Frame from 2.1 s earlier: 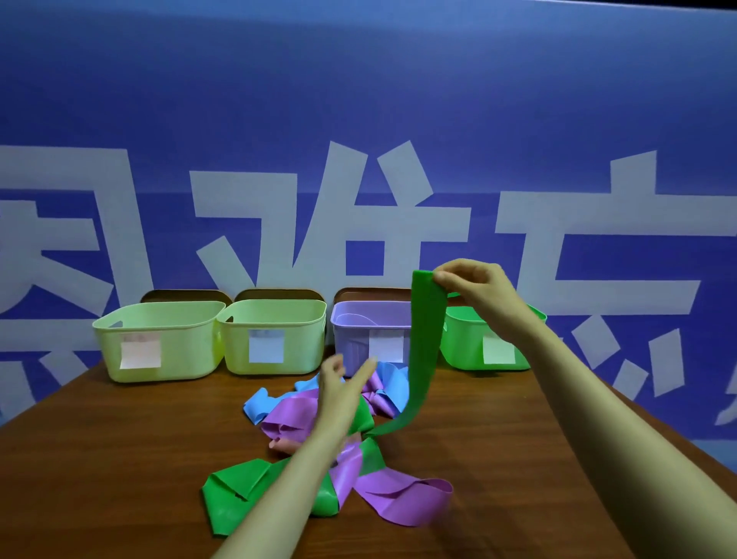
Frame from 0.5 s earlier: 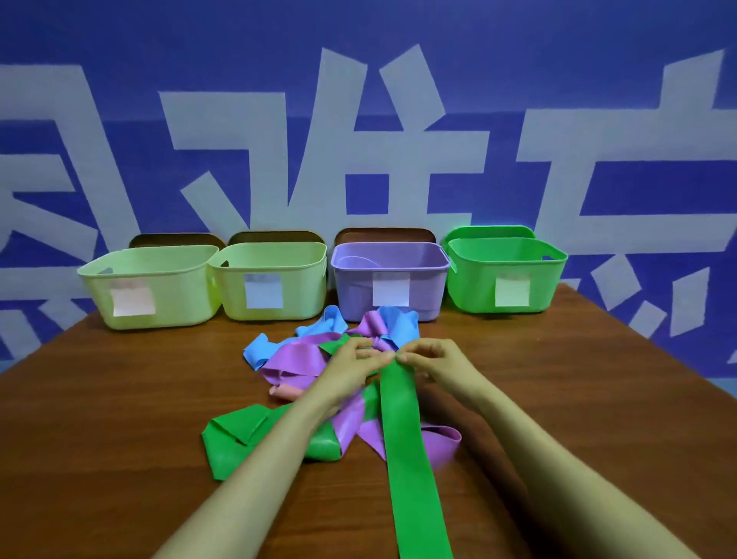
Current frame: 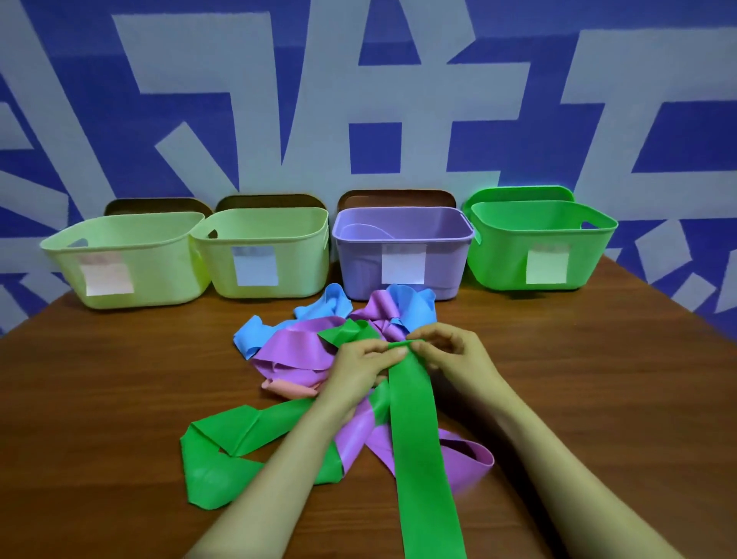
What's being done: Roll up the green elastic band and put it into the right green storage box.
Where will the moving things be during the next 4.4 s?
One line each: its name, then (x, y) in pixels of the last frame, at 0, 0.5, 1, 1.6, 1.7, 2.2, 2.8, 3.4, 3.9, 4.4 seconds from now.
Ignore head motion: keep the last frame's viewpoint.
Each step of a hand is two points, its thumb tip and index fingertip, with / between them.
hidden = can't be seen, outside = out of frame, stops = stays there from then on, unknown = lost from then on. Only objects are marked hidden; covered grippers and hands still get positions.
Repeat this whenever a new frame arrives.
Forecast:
left hand: (407, 355)/(405, 358) (403, 344)/(408, 349) (406, 345)/(408, 347) stops
right hand: (411, 345)/(405, 343) (415, 348)/(405, 343) (414, 346)/(412, 345) (415, 356)/(416, 342) (412, 359)/(414, 342) (417, 350)/(414, 354) (413, 364)/(414, 351) (413, 353)/(410, 354) (413, 365)/(411, 349) (412, 350)/(410, 353)

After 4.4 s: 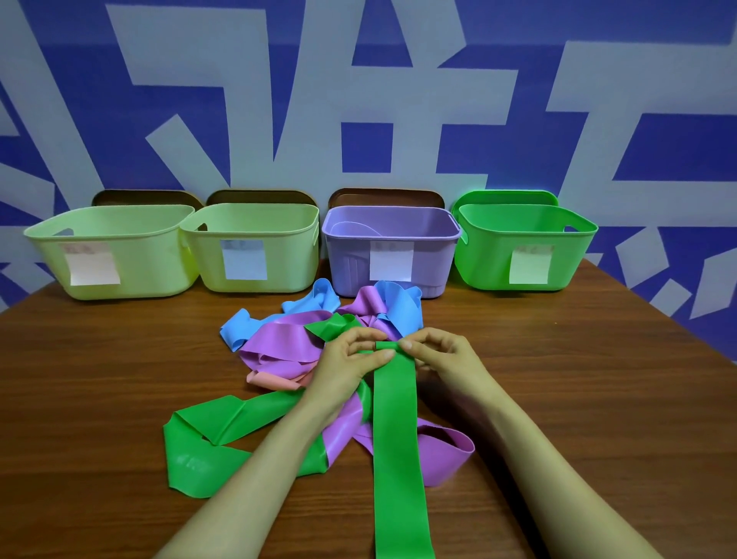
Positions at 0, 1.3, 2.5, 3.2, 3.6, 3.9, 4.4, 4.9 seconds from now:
green elastic band: (397, 447) (392, 432) (393, 416) (390, 407) (390, 400) (393, 395) (397, 387) (393, 383)
right hand: (397, 342)/(395, 346) (400, 350)/(399, 343) (402, 339)/(404, 334) (399, 361)/(406, 337) (397, 339)/(398, 344) (402, 338)/(404, 347) (397, 358)/(400, 342) (404, 336)/(404, 343)

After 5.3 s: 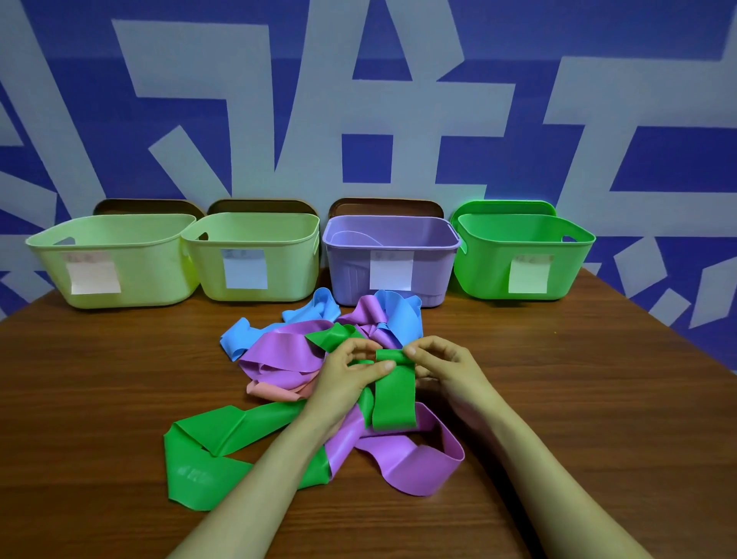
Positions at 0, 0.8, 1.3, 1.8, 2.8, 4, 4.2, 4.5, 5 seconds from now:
green elastic band: (395, 388) (394, 378) (393, 370) (395, 358) (403, 346) (402, 354) (396, 355) (384, 351) (398, 352)
left hand: (394, 364)/(383, 348) (392, 369)/(383, 353) (395, 351)/(385, 341) (389, 359)/(383, 345) (399, 359)/(401, 346) (399, 355)/(403, 349) (396, 356)/(401, 349) (389, 356)/(378, 348) (399, 360)/(404, 346)
right hand: (404, 351)/(402, 354) (398, 364)/(400, 346) (396, 369)/(399, 351) (402, 367)/(402, 343) (406, 349)/(412, 328) (402, 376)/(395, 332) (394, 374)/(389, 329) (407, 342)/(403, 338) (409, 337)/(404, 336)

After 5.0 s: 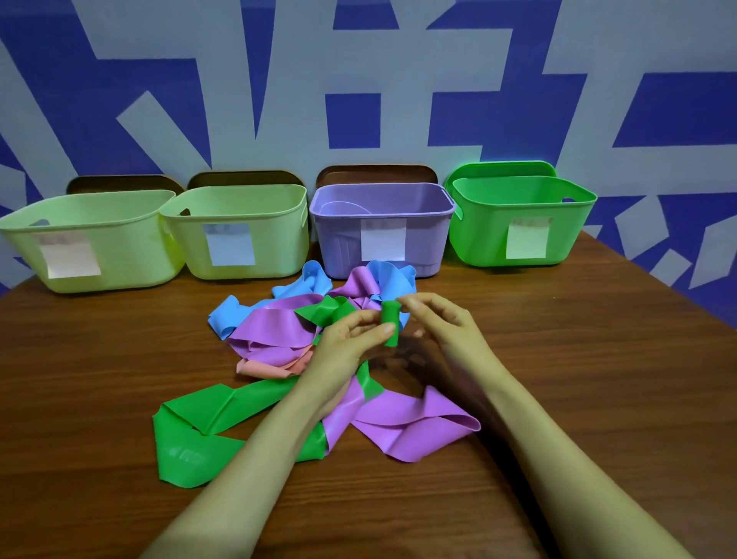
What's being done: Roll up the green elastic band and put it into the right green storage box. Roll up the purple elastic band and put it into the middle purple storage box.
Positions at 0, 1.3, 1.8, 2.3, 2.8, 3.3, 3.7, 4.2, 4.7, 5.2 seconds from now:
green elastic band: (390, 322) (504, 141) (485, 228) (476, 237) (483, 210) hidden hidden hidden hidden hidden
purple elastic band: (400, 421) (400, 421) (400, 421) (400, 421) (400, 421) (400, 421) (400, 421) (400, 421) (396, 384) (381, 238)
green elastic band: (201, 422) (201, 422) (201, 422) (201, 422) (201, 422) (201, 422) (201, 422) (201, 422) (291, 433) (301, 325)
left hand: (393, 330)/(398, 317) (494, 150)/(496, 156) (485, 195)/(469, 213) (483, 197)/(467, 218) (487, 154)/(474, 187) (410, 109)/(413, 127) (357, 293)/(355, 284) (353, 388)/(355, 365) (360, 365)/(345, 356) (310, 176)/(315, 196)
right hand: (402, 306)/(398, 305) (501, 158)/(508, 146) (485, 238)/(489, 230) (475, 241)/(480, 242) (485, 185)/(487, 193) (456, 94)/(457, 93) (377, 303)/(383, 288) (368, 379)/(366, 364) (404, 341)/(405, 346) (417, 208)/(416, 203)

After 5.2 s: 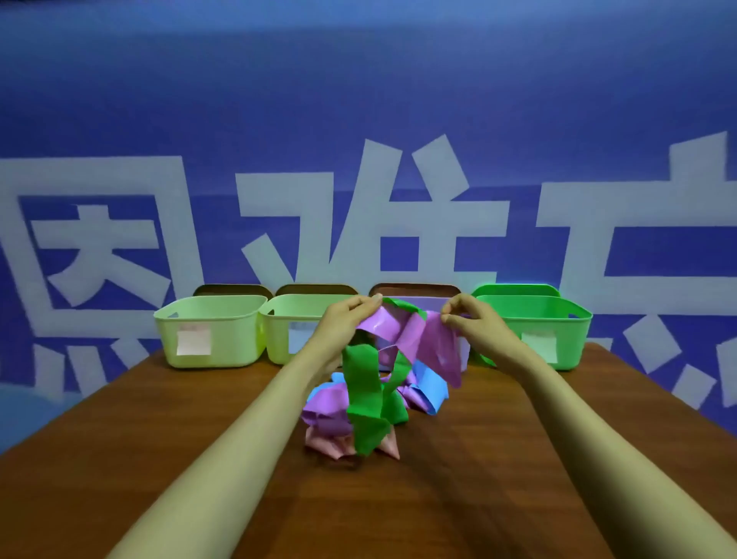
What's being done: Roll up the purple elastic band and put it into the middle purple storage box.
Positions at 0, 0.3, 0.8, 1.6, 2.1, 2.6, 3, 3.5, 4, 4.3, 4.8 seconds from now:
purple elastic band: (420, 337) (396, 335) (414, 349) (409, 345) (409, 363) (410, 395) (410, 425) (418, 365) (440, 376) (440, 384) (424, 360)
green elastic band: (366, 392) (358, 401) (397, 389) (410, 389) (413, 397) (451, 363) (468, 371) (457, 386) (428, 425) (479, 388) (477, 391)
left hand: (380, 299)/(383, 310) (395, 289)/(401, 302) (386, 313)/(384, 319) (367, 326)/(376, 336) (340, 363)/(346, 359) (398, 369)/(389, 374) (385, 409)/(383, 392) (415, 340)/(413, 312) (432, 340)/(429, 320) (433, 348)/(428, 339) (429, 305)/(423, 298)
right hand: (443, 319)/(442, 317) (406, 326)/(408, 315) (435, 308)/(433, 304) (478, 318)/(484, 317) (502, 320)/(501, 316) (520, 321)/(516, 312) (523, 328)/(519, 328) (478, 373)/(490, 360) (444, 405)/(441, 408) (495, 364)/(493, 362) (429, 339)/(430, 334)

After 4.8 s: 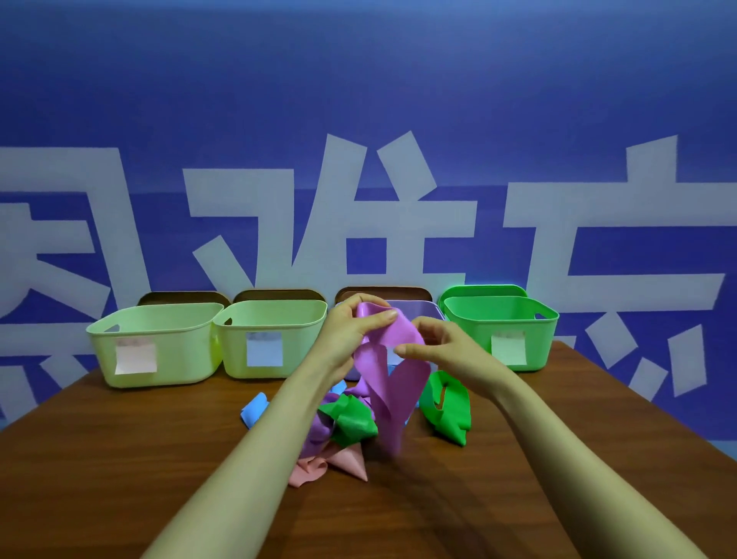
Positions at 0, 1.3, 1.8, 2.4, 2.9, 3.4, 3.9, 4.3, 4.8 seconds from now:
purple elastic band: (391, 375) (392, 396) (402, 388) (407, 363) (407, 384) (408, 385) (423, 325) (424, 386) (412, 518)
left hand: (395, 314)/(389, 307) (397, 311)/(398, 307) (398, 320)/(386, 310) (406, 362)/(413, 354) (416, 308)/(422, 313) (417, 295)/(428, 292) (415, 410)/(424, 417) (422, 364)/(421, 353) (408, 463)/(396, 445)
right hand: (396, 352)/(397, 346) (425, 309)/(414, 303) (413, 304)/(413, 292) (433, 257)/(426, 248) (419, 264)/(399, 264) (410, 281)/(409, 281) (448, 223)/(447, 216) (430, 276)/(425, 273) (395, 385)/(394, 383)

